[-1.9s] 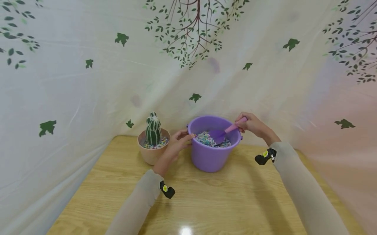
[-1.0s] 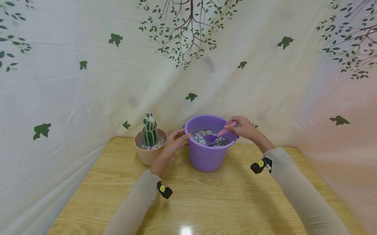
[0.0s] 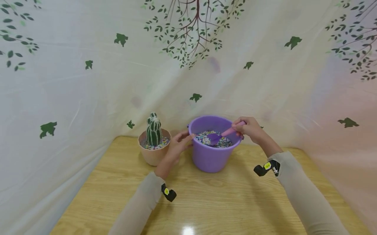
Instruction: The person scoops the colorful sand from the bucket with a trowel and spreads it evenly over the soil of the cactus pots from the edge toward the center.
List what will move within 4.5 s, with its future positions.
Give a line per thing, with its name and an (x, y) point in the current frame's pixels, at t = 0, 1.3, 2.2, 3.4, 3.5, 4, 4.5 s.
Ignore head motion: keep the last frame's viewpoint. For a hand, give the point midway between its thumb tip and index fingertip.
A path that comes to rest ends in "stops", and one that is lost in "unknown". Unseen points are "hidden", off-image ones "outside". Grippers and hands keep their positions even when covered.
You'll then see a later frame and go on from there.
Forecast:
purple trowel with pink handle: (221, 135) (228, 132) (226, 131) (200, 124) (197, 126) (190, 131) (186, 130)
left hand: (193, 134) (193, 134) (193, 134) (155, 128) (147, 127) (139, 137) (141, 138)
right hand: (233, 127) (245, 125) (244, 127) (218, 117) (215, 118) (205, 121) (200, 119)

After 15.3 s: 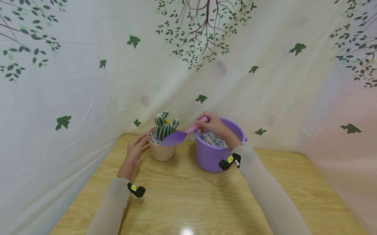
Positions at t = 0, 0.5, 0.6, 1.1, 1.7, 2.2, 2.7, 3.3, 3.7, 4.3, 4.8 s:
purple trowel with pink handle: (186, 133) (188, 131) (190, 131) (224, 122) (238, 128) (237, 127) (238, 129) (233, 132) (233, 132) (232, 135) (232, 136)
left hand: (148, 135) (148, 135) (148, 135) (161, 122) (198, 134) stops
right hand: (196, 122) (200, 121) (204, 120) (240, 118) (244, 123) (242, 122) (243, 122) (239, 124) (239, 124) (242, 127) (243, 128)

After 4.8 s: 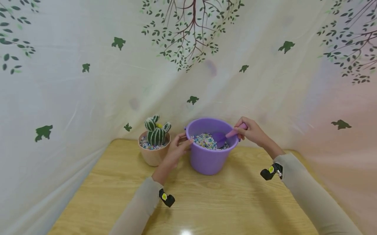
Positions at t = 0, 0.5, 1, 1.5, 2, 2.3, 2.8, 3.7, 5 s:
purple trowel with pink handle: (225, 137) (225, 137) (223, 138) (222, 135) (222, 134) (222, 132) (218, 127) (198, 126) (180, 135)
left hand: (191, 137) (191, 137) (191, 137) (191, 137) (191, 137) (191, 137) (191, 137) (145, 134) (142, 139)
right hand: (236, 129) (236, 128) (235, 128) (236, 127) (238, 126) (238, 125) (234, 121) (215, 118) (193, 125)

